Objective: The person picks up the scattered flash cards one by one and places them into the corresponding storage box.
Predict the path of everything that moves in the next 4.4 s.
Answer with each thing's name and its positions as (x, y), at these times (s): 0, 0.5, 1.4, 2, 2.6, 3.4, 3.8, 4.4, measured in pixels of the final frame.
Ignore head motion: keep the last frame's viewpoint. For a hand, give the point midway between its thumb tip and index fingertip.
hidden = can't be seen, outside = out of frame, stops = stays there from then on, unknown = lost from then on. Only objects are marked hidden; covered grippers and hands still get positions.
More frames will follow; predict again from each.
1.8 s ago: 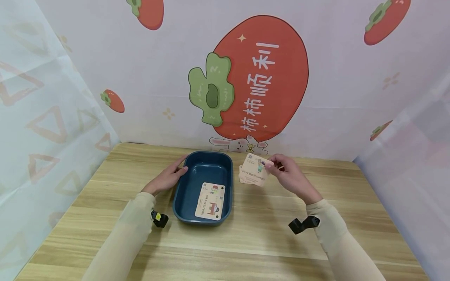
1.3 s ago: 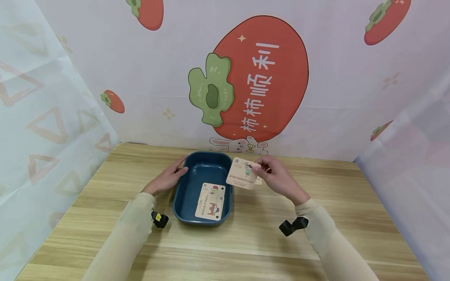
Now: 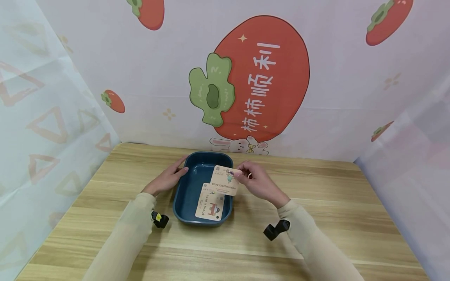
beige flash card with a figure in teal: (224, 180) (223, 182) (219, 183) (218, 186) (218, 188) (221, 193) (220, 194) (204, 203)
right hand: (234, 177) (233, 178) (229, 178) (227, 180) (227, 184) (228, 189) stops

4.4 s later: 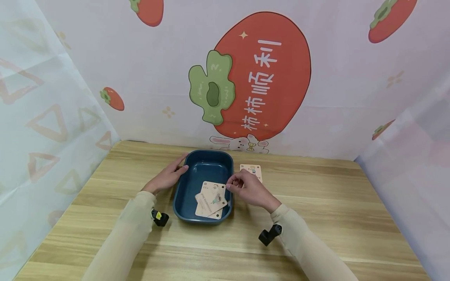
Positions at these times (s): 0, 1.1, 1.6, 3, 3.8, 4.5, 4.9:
right hand: (227, 188) (244, 177) (251, 176) (255, 175) (255, 174) (258, 177) (262, 176)

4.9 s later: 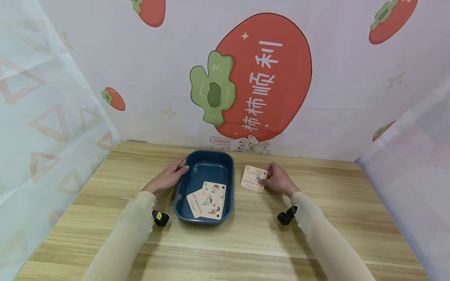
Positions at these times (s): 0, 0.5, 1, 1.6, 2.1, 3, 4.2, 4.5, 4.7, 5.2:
beige flash card with a figure in blue: (254, 179) (254, 180) (254, 180) (255, 179) (256, 177) (251, 172) (230, 171) (225, 174) (224, 176) (222, 180)
right hand: (263, 177) (264, 178) (265, 179) (265, 178) (266, 175) (263, 170) (242, 169) (237, 173) (235, 174) (232, 179)

